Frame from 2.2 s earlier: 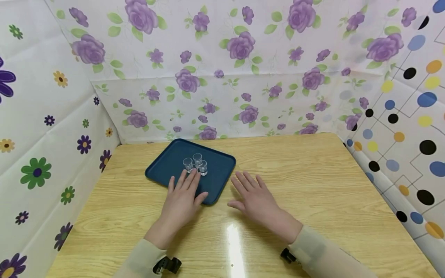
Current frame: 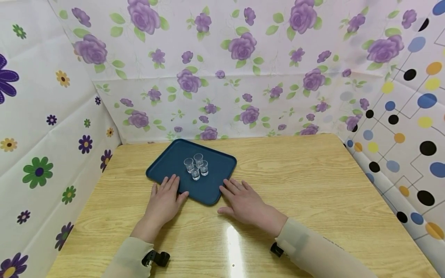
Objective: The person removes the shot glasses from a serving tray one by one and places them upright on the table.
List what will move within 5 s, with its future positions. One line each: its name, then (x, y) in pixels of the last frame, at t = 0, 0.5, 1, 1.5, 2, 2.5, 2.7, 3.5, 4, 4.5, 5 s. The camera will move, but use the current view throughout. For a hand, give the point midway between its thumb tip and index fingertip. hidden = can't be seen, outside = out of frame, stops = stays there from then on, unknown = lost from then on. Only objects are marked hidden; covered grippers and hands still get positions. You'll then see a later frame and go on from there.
dark blue serving tray: (192, 171) (193, 171) (197, 171) (204, 173) (209, 173) (215, 173) (216, 174) (221, 175) (224, 175) stops
clear shot glass: (204, 168) (205, 168) (210, 168) (218, 169) (225, 169) (231, 169) (232, 168) (237, 168) stops
clear shot glass: (195, 173) (197, 174) (203, 175) (211, 175) (217, 175) (225, 176) (226, 176) (232, 176) stops
clear shot glass: (199, 160) (200, 161) (205, 161) (211, 162) (217, 162) (222, 162) (224, 163) (228, 163) stops
left hand: (181, 184) (184, 186) (190, 189) (199, 194) (207, 198) (216, 201) unknown
right hand: (217, 197) (219, 197) (226, 196) (235, 194) (242, 191) (249, 188) (251, 187) (255, 185) (258, 184) (259, 185) (257, 182)

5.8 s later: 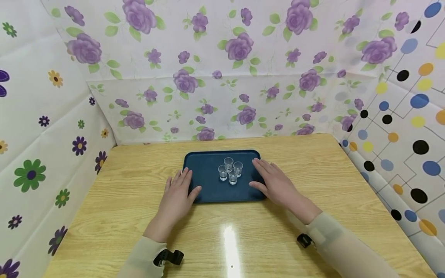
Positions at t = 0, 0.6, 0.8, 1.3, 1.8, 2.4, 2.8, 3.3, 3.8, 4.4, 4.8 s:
clear shot glass: (238, 169) (238, 169) (238, 169) (238, 169) (238, 169) (238, 169) (238, 169) (238, 169) (238, 170) (243, 167) (252, 165)
left hand: (194, 178) (186, 177) (185, 178) unknown
right hand: (249, 172) (245, 168) (245, 168) (242, 166) (240, 165) (238, 165) (238, 164) (235, 165) (234, 166) (239, 165) (248, 163)

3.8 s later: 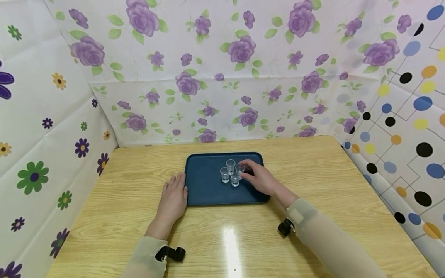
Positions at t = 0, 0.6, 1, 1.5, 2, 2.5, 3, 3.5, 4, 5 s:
clear shot glass: (241, 171) (245, 169) (255, 167) (268, 165) (279, 163) (286, 163) stops
right hand: (236, 168) (241, 167) (251, 165) (264, 161) (274, 159) (281, 159) (282, 159) (282, 155) (268, 153) (232, 172)

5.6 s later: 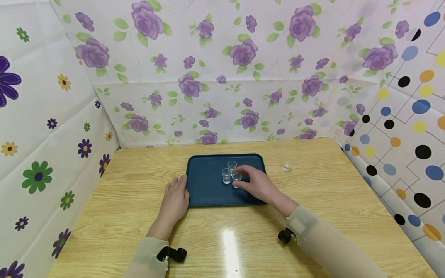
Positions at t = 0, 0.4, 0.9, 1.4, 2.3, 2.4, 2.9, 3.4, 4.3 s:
clear shot glass: (237, 180) (237, 180) (239, 180) (247, 178) (277, 174) (282, 173) (294, 172) (302, 168) (300, 165)
right hand: (232, 176) (232, 176) (233, 176) (242, 175) (272, 169) (275, 169) (289, 167) (295, 163) (294, 160)

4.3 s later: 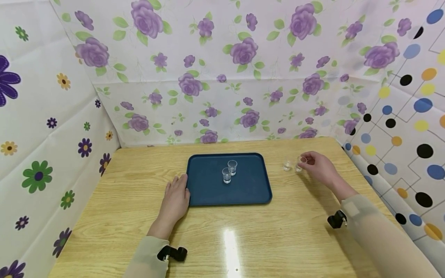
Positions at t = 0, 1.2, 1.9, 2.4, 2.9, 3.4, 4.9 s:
right hand: (295, 159) (292, 153) (271, 151) (258, 154) (245, 156) (238, 158) (228, 164)

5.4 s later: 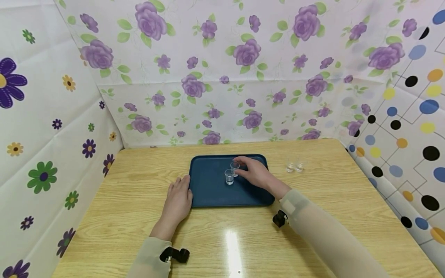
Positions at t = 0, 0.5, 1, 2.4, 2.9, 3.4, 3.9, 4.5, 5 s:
clear shot glass: (235, 169) (236, 169) (242, 169) (278, 171) (290, 171) (296, 173) (296, 176) stops
right hand: (231, 165) (232, 166) (238, 165) (274, 167) (285, 167) (290, 168) stops

